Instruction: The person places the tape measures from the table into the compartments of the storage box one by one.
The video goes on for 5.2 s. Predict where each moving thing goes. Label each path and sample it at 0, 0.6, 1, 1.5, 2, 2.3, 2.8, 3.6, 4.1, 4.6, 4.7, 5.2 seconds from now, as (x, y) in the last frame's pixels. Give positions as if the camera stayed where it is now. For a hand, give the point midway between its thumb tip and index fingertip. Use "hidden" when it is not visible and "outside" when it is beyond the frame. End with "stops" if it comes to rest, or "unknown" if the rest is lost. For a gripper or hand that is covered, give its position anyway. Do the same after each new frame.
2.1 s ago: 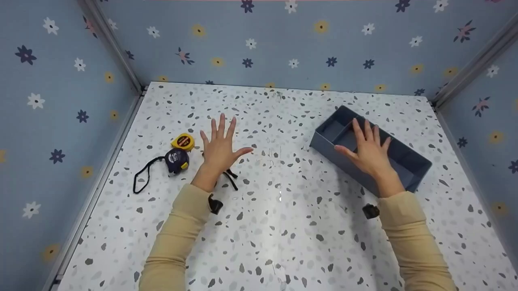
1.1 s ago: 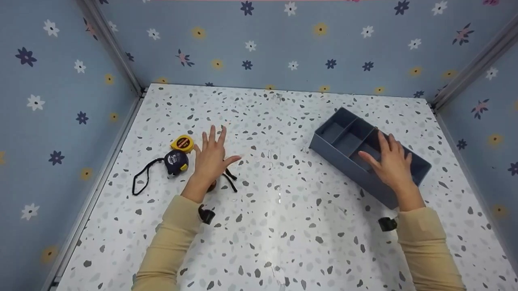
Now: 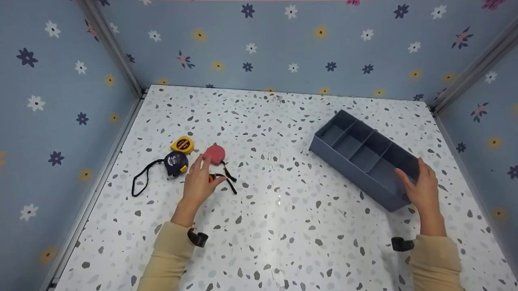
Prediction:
blue-gray divided storage box: (368, 160) (368, 160) (368, 160) (368, 160) (369, 160) (369, 160) (369, 161) (364, 158) (358, 156) (349, 154) (347, 153) (337, 152)
left hand: (212, 161) (208, 170) (206, 171) stops
right hand: (404, 160) (413, 169) (416, 175) (414, 181) (409, 184) (409, 185) (407, 186) (404, 182) (398, 178) (389, 174) (387, 173) (379, 169)

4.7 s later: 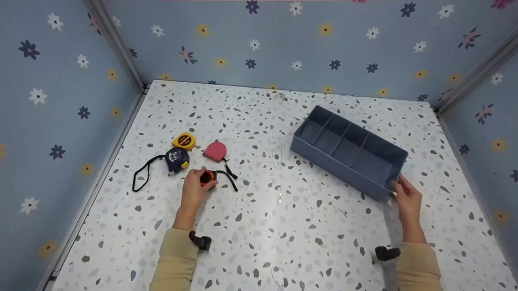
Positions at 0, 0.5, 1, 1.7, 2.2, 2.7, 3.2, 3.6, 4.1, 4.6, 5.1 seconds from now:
blue-gray divided storage box: (349, 153) (339, 152) (331, 150) (320, 150) (314, 150) (307, 152) (301, 154) stops
right hand: (389, 173) (381, 169) (375, 166) (366, 162) (360, 160) (354, 159) (349, 159) stops

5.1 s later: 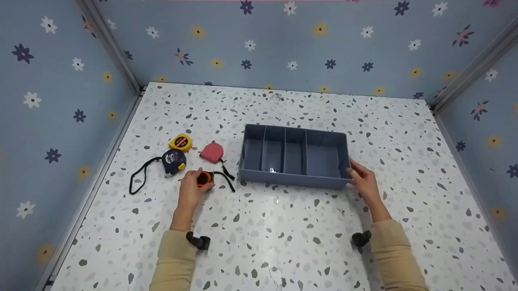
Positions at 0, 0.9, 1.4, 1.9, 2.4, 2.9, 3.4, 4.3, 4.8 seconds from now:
orange and black tape measure: (204, 179) (204, 180) (210, 179) (215, 175) (224, 170) (234, 165) (244, 161) (251, 157) (253, 159)
left hand: (202, 171) (203, 173) (209, 174) (215, 170) (224, 165) (234, 161) (244, 158) (250, 153) (250, 155)

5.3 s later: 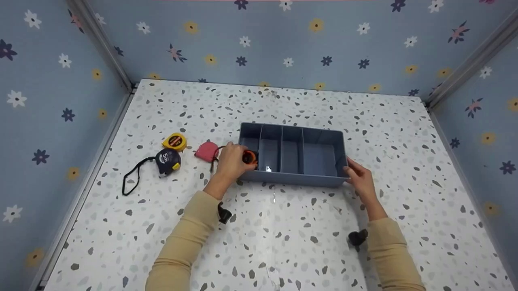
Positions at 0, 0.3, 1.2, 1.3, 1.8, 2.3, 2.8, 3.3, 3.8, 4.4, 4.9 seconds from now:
left hand: (246, 154) (246, 156) (246, 155) (245, 155) (241, 150) (233, 146) (221, 141) (214, 143) (210, 144) stops

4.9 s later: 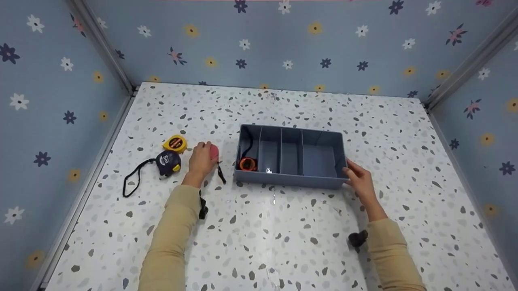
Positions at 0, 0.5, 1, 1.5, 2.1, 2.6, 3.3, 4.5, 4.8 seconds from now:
pink tape measure: (210, 152) (210, 153) (212, 153) (214, 158) (220, 161) (225, 163) (233, 161) (260, 157) (266, 157)
left hand: (209, 146) (208, 147) (211, 147) (213, 151) (219, 155) (224, 158) (232, 156) (260, 153) (265, 153)

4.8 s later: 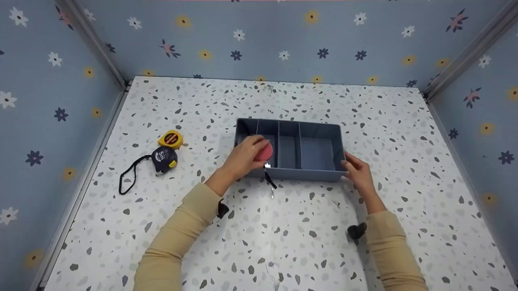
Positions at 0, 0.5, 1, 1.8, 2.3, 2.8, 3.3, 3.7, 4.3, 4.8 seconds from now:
left hand: (262, 147) (266, 146) (267, 146) (268, 148) (268, 147) (267, 147) (266, 150) (265, 150) (266, 149) (260, 137)

